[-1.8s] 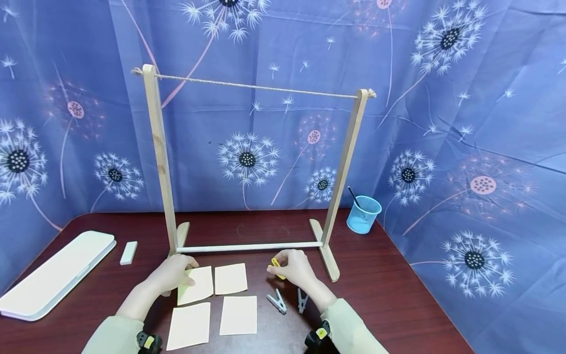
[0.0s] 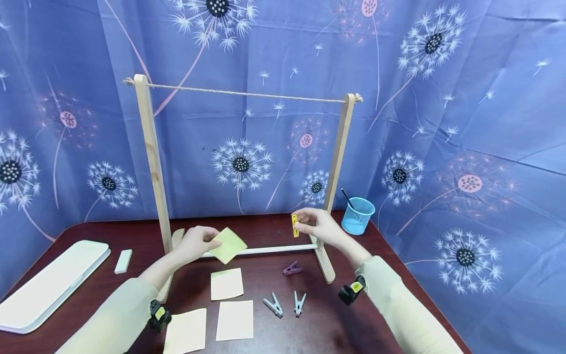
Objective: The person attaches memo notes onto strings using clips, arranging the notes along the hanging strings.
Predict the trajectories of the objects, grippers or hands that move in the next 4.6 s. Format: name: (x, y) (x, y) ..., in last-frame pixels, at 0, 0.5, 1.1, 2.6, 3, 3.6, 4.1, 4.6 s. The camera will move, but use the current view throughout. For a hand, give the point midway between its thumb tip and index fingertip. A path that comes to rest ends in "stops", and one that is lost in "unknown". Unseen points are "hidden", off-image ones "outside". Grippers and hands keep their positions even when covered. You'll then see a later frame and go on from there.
yellow memo note: (226, 245) (267, 204) (290, 168) (316, 130) (317, 128) (318, 125) stops
yellow clothespin: (295, 225) (308, 186) (321, 140) (330, 89) (326, 96) stops
left hand: (224, 243) (263, 201) (285, 167) (310, 127) (310, 125) (313, 123) (308, 127) (300, 139)
right hand: (296, 222) (310, 181) (326, 133) (338, 77) (332, 83) (330, 85) (331, 82) (347, 84)

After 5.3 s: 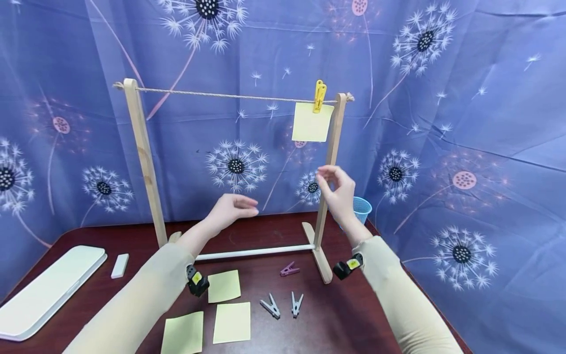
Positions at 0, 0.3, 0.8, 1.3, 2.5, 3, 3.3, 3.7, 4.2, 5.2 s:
yellow memo note: (224, 286) (224, 286) (224, 286) (224, 286) (224, 287) (224, 288) (224, 287) (224, 286) (225, 286) (234, 243)
purple clothespin: (289, 269) (289, 269) (289, 269) (289, 269) (286, 266) (284, 259) (283, 259) (284, 258) (283, 259) (276, 215)
left hand: (260, 208) (249, 235) (237, 269) (230, 277) (228, 283) (229, 284) (229, 284) (229, 280) (229, 280) (236, 239)
right hand: (321, 173) (307, 205) (297, 248) (295, 266) (295, 266) (292, 258) (292, 252) (292, 253) (290, 253) (281, 209)

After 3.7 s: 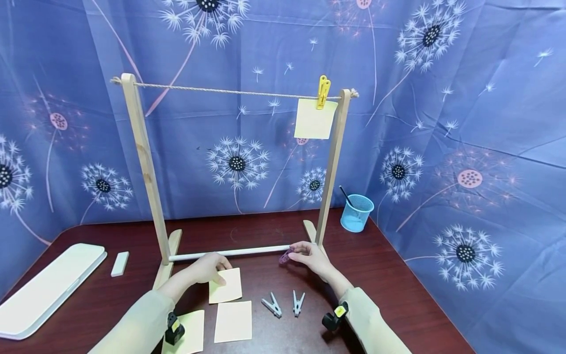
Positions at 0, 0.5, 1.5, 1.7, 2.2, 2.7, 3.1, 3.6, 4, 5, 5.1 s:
yellow memo note: (225, 285) (226, 285) (236, 242) (240, 227) (247, 200) (248, 168) (257, 148) (266, 129) (270, 124) stops
purple clothespin: (286, 257) (284, 258) (278, 213) (278, 196) (276, 156) (278, 110) (283, 78) (283, 79) (281, 83) (279, 93) (279, 94)
left hand: (230, 279) (230, 278) (238, 237) (241, 222) (244, 194) (243, 164) (250, 143) (259, 124) (263, 120) stops
right hand: (293, 252) (291, 251) (282, 207) (282, 191) (278, 150) (280, 103) (284, 69) (286, 65) (284, 68) (279, 78) (278, 79)

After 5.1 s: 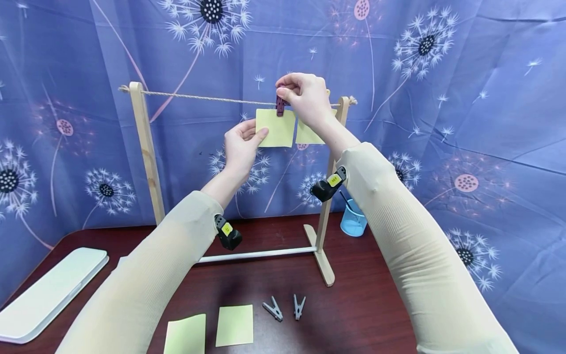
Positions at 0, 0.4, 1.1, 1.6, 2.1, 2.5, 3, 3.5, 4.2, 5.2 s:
gray clothespin: (274, 310) (274, 310) (274, 310) (274, 310) (274, 310) (274, 310) (274, 310) (274, 310) (273, 310) (266, 279)
left hand: (268, 124) (269, 124) (265, 127) (262, 136) (257, 172) (248, 219) (246, 264) (242, 294) (240, 315) (239, 314)
right hand: (279, 87) (279, 91) (278, 87) (287, 79) (288, 118) (290, 165) (276, 231) (274, 280) (272, 307) (264, 277)

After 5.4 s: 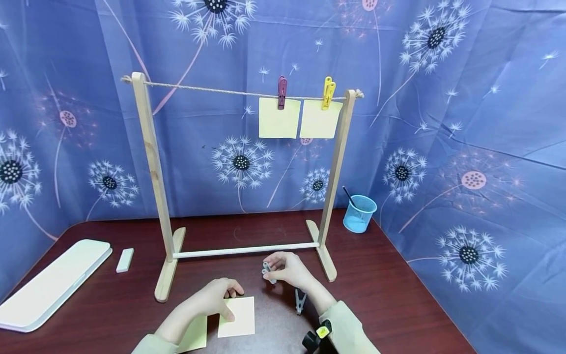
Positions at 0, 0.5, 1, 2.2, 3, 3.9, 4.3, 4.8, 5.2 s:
yellow memo note: (236, 317) (236, 316) (237, 316) (234, 309) (224, 261) (221, 176) (220, 149) (223, 122) (233, 121)
gray clothespin: (268, 272) (266, 272) (266, 271) (266, 264) (261, 226) (247, 153) (242, 112) (241, 75) (240, 74)
left hand: (240, 308) (239, 309) (238, 310) (237, 305) (226, 258) (219, 173) (217, 145) (219, 120) (229, 119)
right hand: (267, 269) (267, 266) (266, 267) (267, 257) (264, 219) (249, 148) (244, 106) (241, 66) (239, 62)

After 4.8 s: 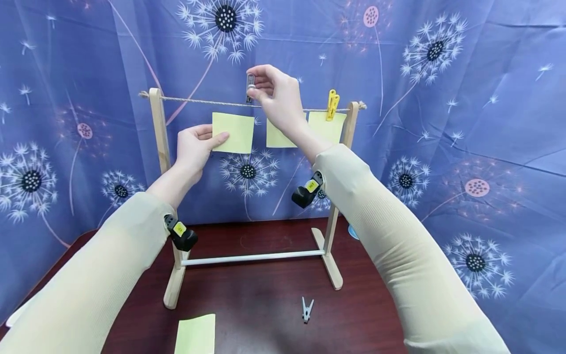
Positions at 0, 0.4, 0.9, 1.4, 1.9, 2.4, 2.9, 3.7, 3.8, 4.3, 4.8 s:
yellow memo note: (233, 133) (242, 133) (242, 129) stops
gray clothespin: (250, 89) (249, 88) (248, 95) (248, 100) stops
left hand: (229, 131) (238, 130) (239, 127) (239, 127) (241, 127) (241, 128) (241, 132) (235, 153) (235, 158) (238, 198) (235, 236)
right hand: (251, 81) (249, 77) (247, 82) (247, 88) (245, 93) (244, 95) (246, 92) (263, 95) (266, 100) (281, 130) (290, 171)

